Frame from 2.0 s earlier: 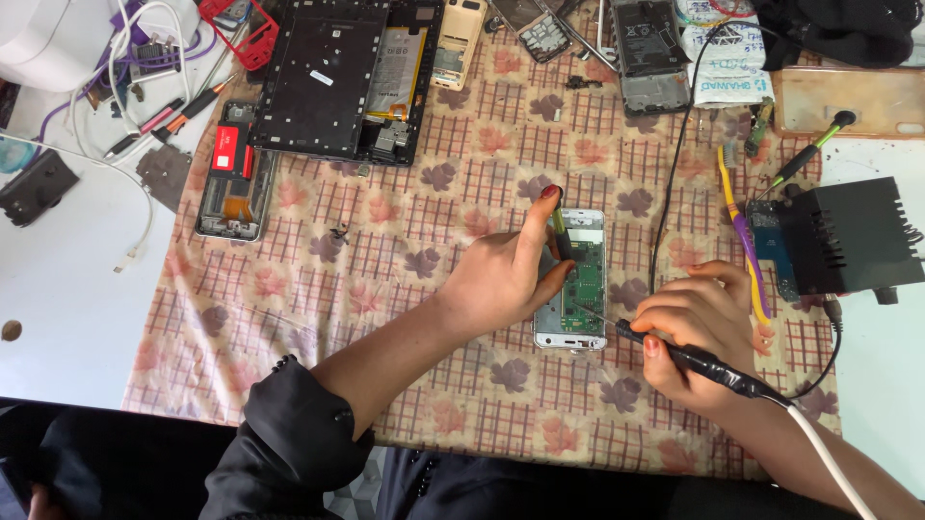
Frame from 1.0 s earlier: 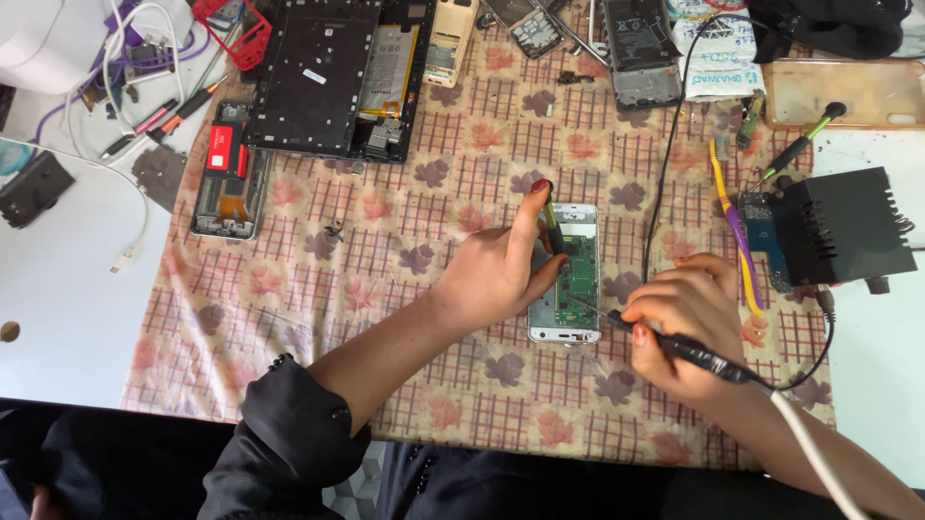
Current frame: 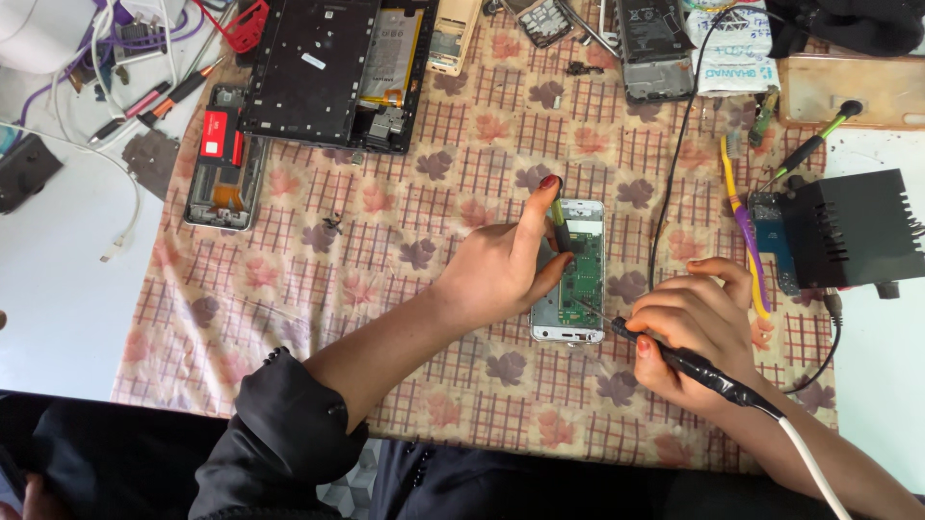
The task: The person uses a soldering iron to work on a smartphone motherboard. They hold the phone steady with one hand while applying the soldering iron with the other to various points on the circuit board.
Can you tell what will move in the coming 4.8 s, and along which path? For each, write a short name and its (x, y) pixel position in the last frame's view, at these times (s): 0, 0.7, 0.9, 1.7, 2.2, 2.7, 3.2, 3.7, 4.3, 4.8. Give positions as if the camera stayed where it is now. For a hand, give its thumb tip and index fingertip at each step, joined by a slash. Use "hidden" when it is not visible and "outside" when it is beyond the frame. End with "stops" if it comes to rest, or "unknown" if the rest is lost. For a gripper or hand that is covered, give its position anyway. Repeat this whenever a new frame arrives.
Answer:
black soldering iron: (691, 364) (712, 330) (715, 333) (703, 351) (698, 356) (713, 326) (715, 327) (712, 327) (712, 326) (697, 361)
right hand: (636, 335)/(640, 325) (653, 308)/(654, 306) (659, 307)/(659, 305) (644, 319)/(647, 317) (637, 327)/(643, 319) (652, 303)/(655, 304) (657, 303)/(657, 304) (655, 301)/(657, 302) (654, 299)/(658, 300) (636, 327)/(644, 319)

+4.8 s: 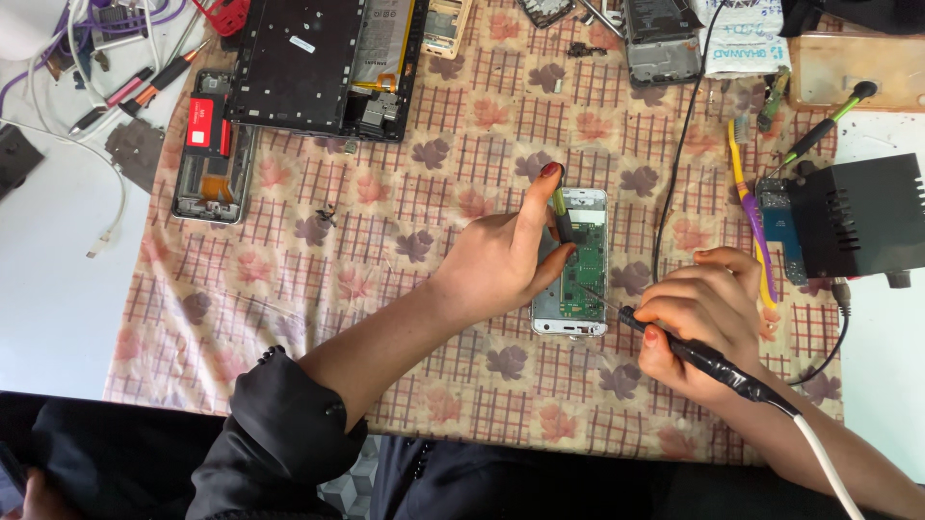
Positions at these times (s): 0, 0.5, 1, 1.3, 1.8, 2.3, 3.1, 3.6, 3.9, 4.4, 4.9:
black soldering iron: (702, 357) (708, 342) (704, 350) (703, 355) (699, 355) (700, 352) (716, 337) (709, 336) (706, 335) (704, 342) (710, 325)
right hand: (639, 321)/(648, 314) (648, 309)/(652, 307) (642, 318)/(650, 308) (641, 322)/(648, 312) (638, 324)/(647, 314) (637, 320)/(647, 310) (654, 310)/(653, 302) (648, 309)/(652, 302) (645, 308)/(647, 301) (642, 310)/(645, 305) (652, 300)/(652, 298)

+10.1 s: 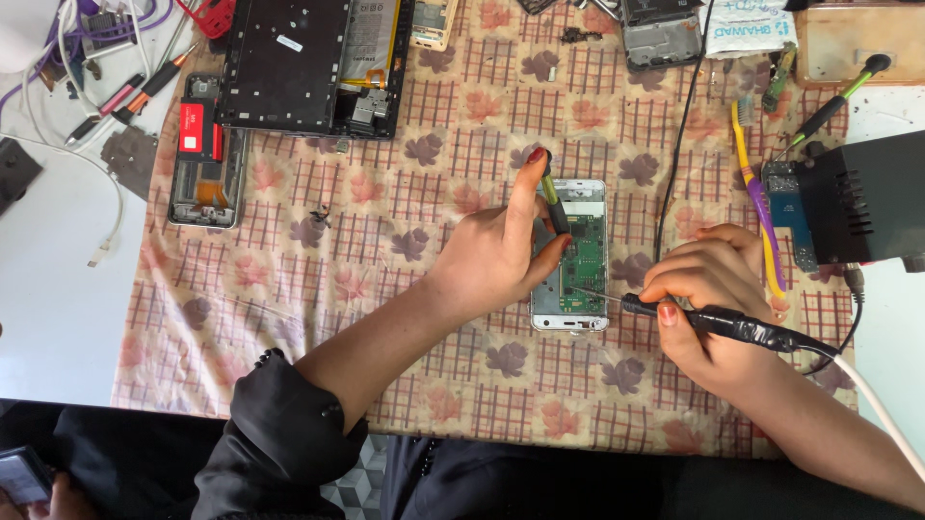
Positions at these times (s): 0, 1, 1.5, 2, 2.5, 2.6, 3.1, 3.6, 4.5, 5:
right hand: (653, 300)/(653, 295) (652, 297)/(652, 295) (645, 306)/(650, 294) (661, 295)/(661, 288) (661, 295)/(661, 288) (660, 296)/(659, 287) (657, 298)/(658, 288) (652, 301)/(654, 291) (647, 315)/(663, 284) (644, 318)/(655, 291)

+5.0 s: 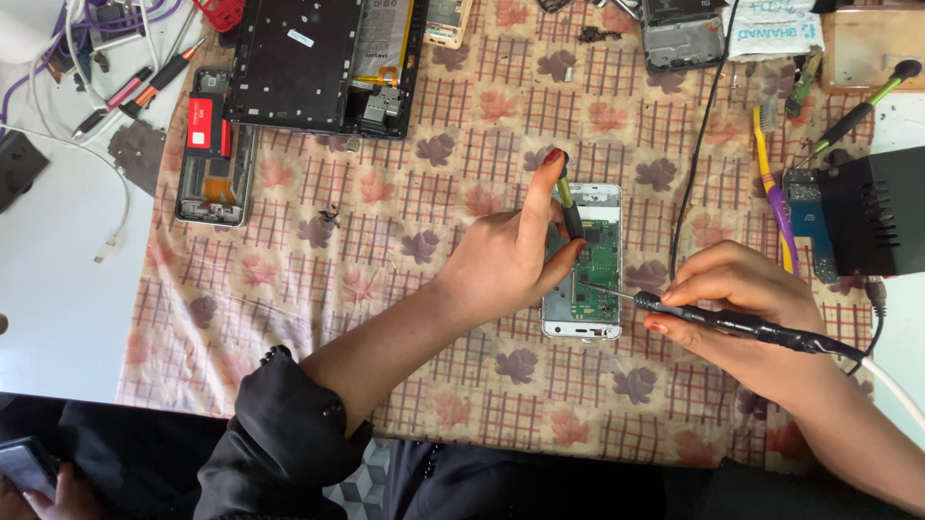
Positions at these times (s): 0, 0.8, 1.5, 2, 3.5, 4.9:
black soldering iron: (736, 324) (753, 305) (744, 306) (746, 307) (738, 325) (733, 324)
right hand: (658, 328)/(670, 301) (681, 316)/(685, 293) (670, 313)/(677, 292) (669, 314)/(675, 291) (660, 322)/(671, 301) (655, 321)/(670, 300)

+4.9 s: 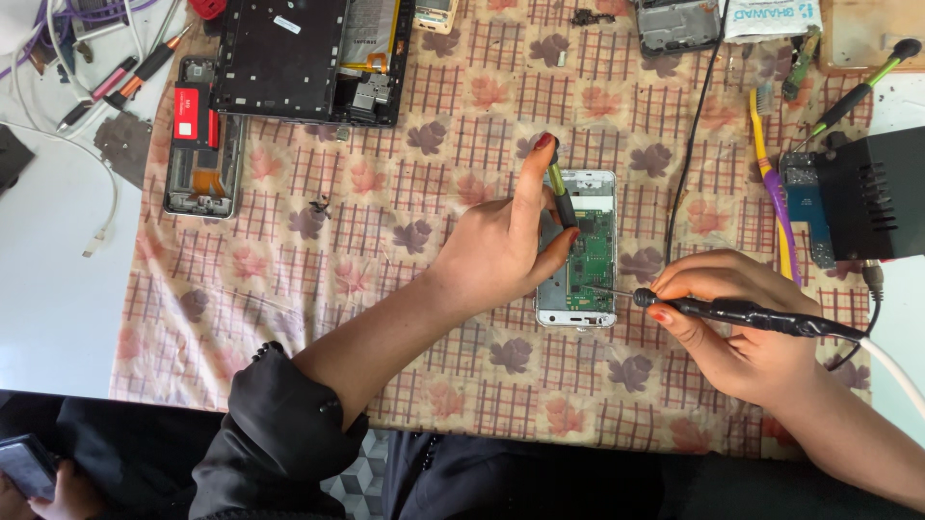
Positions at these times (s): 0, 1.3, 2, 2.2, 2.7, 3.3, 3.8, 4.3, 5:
black soldering iron: (731, 312) (732, 315) (734, 313) (734, 313) (732, 317) (725, 327) (730, 324) (718, 327) (719, 328)
right hand: (652, 310)/(668, 288) (655, 313)/(667, 291) (656, 313)/(669, 291) (656, 312)/(668, 290) (653, 314)/(666, 292) (651, 320)/(659, 295) (649, 318)/(659, 297) (645, 321)/(655, 300) (643, 323)/(653, 301)

